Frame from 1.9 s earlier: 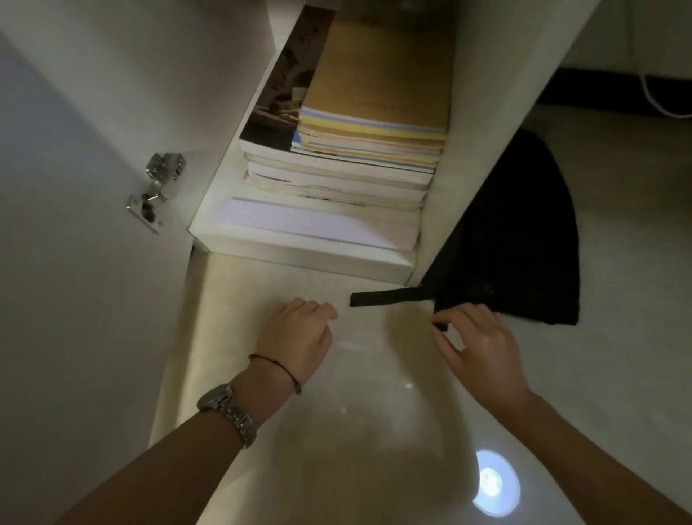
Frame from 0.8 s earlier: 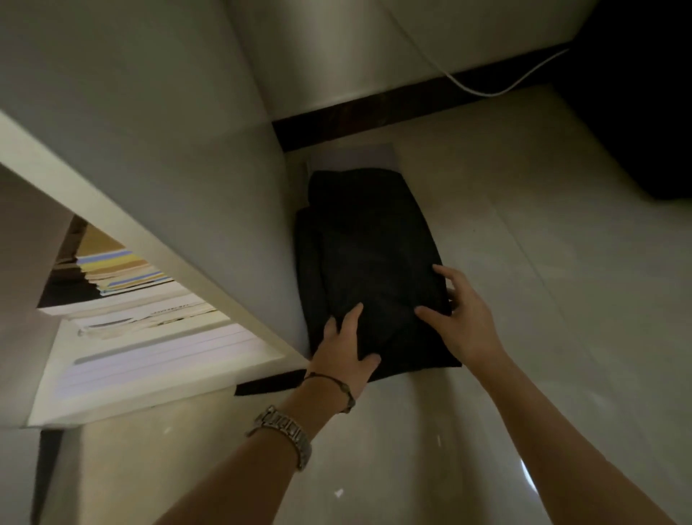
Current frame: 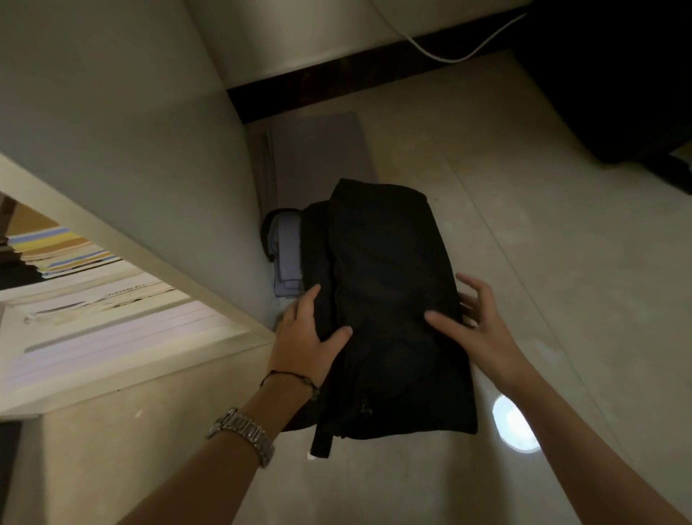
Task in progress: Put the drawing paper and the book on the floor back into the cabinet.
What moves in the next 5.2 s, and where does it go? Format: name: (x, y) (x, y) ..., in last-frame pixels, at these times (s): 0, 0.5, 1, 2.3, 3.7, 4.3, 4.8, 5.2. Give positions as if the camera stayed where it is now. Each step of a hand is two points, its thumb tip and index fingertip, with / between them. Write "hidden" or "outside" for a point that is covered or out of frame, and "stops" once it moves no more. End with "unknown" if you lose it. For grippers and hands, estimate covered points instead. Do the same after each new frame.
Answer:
black fabric bag with straps: (387, 308) (395, 327) (410, 483) outside outside outside outside outside
left hand: (351, 324)/(316, 279) (369, 319)/(325, 266) (365, 439)/(322, 347) outside outside outside outside outside
right hand: (428, 314)/(453, 271) (421, 302)/(444, 244) (430, 408)/(435, 317) outside (37, 126)/(54, 64) outside (98, 246)/outside (81, 202)/outside

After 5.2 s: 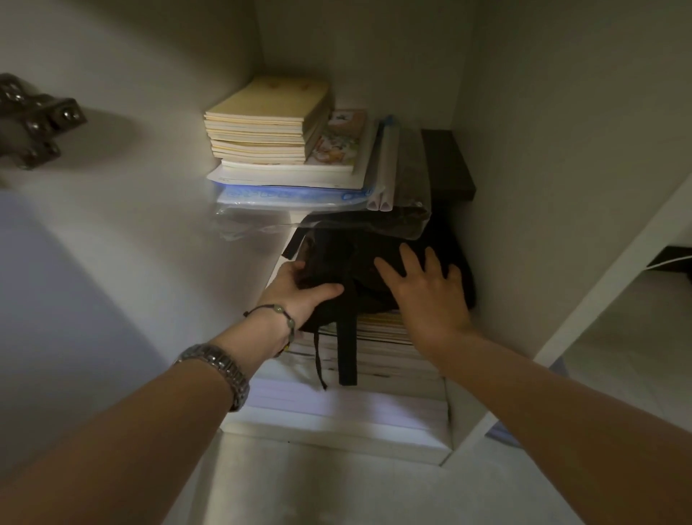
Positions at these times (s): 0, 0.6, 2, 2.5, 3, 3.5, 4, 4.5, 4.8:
black fabric bag with straps: (373, 268) (389, 262) (398, 296) stops
folded grey-purple drawing paper: (557, 370) (557, 370) (557, 370) (543, 361) (549, 384) (569, 439) (553, 444) outside outside
left hand: (342, 285)/(314, 263) (333, 276)/(333, 253) (582, 484)/(586, 477) (524, 430)/(505, 402) (530, 445)/(513, 408) (530, 462)/(518, 426) outside/(515, 493) outside/(508, 482) outside/(473, 462)
right hand: (404, 301)/(377, 247) (408, 318)/(385, 267) (614, 498)/(610, 468) (567, 439)/(576, 414) (578, 480)/(576, 437) outside/(623, 522) (577, 464)/(590, 424) outside/(626, 515) outside

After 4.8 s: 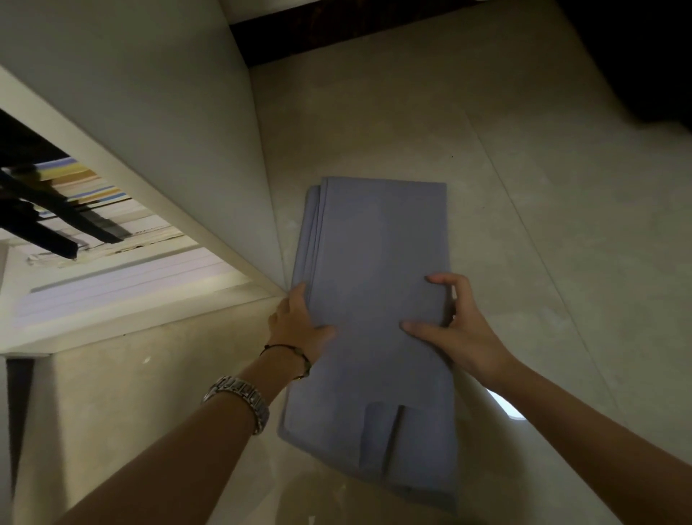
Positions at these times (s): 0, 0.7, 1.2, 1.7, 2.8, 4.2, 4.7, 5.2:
folded grey-purple drawing paper: (376, 330) (391, 397) outside outside outside outside outside outside
left hand: (342, 327)/(303, 281) (331, 358)/(294, 304) outside/(224, 396) outside outside outside outside outside
right hand: (402, 325)/(428, 281) (414, 325)/(425, 254) (353, 482)/(357, 352) outside/(17, 455) outside outside outside outside

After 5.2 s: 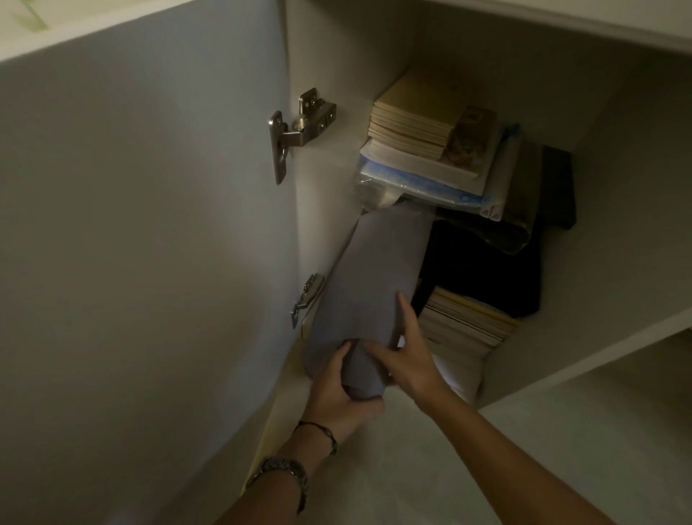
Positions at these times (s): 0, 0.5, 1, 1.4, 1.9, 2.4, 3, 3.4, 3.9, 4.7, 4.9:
folded grey-purple drawing paper: (368, 292) (366, 272) (364, 266) (371, 249) (367, 249) (373, 247) (373, 247) (373, 247) (373, 247) hidden hidden
white cabinet door with metal knob: (141, 265) (141, 265) (141, 265) (141, 265) (141, 265) (141, 265) (141, 265) (141, 265) (266, 250) (333, 362) (372, 337)
left hand: (384, 396)/(355, 335) (380, 365)/(346, 320) (385, 360)/(349, 316) (383, 362)/(350, 321) (381, 365)/(349, 324) (379, 369)/(357, 336) (355, 389)/(351, 367) (433, 438)/(421, 356) unknown
right hand: (363, 341)/(397, 291) (381, 285)/(385, 265) (362, 308)/(381, 267) (370, 267)/(391, 241) (363, 278)/(383, 248) (377, 274)/(393, 249) (428, 307)/(427, 292) (490, 316)/(479, 277) unknown

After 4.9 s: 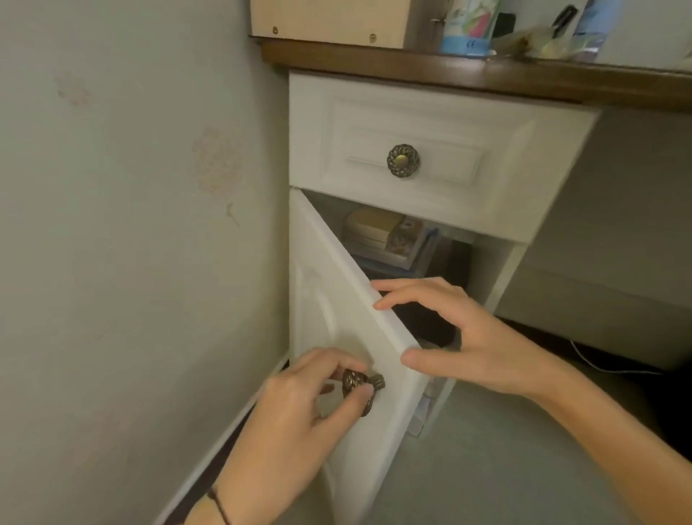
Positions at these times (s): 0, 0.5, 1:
white cabinet door with metal knob: (346, 352) (370, 324) (367, 310)
left hand: (373, 392)/(381, 379) (474, 344)/(476, 324) (502, 306)/(495, 290)
right hand: (398, 355)/(370, 306) (511, 300)/(510, 296) (513, 290)/(522, 261)

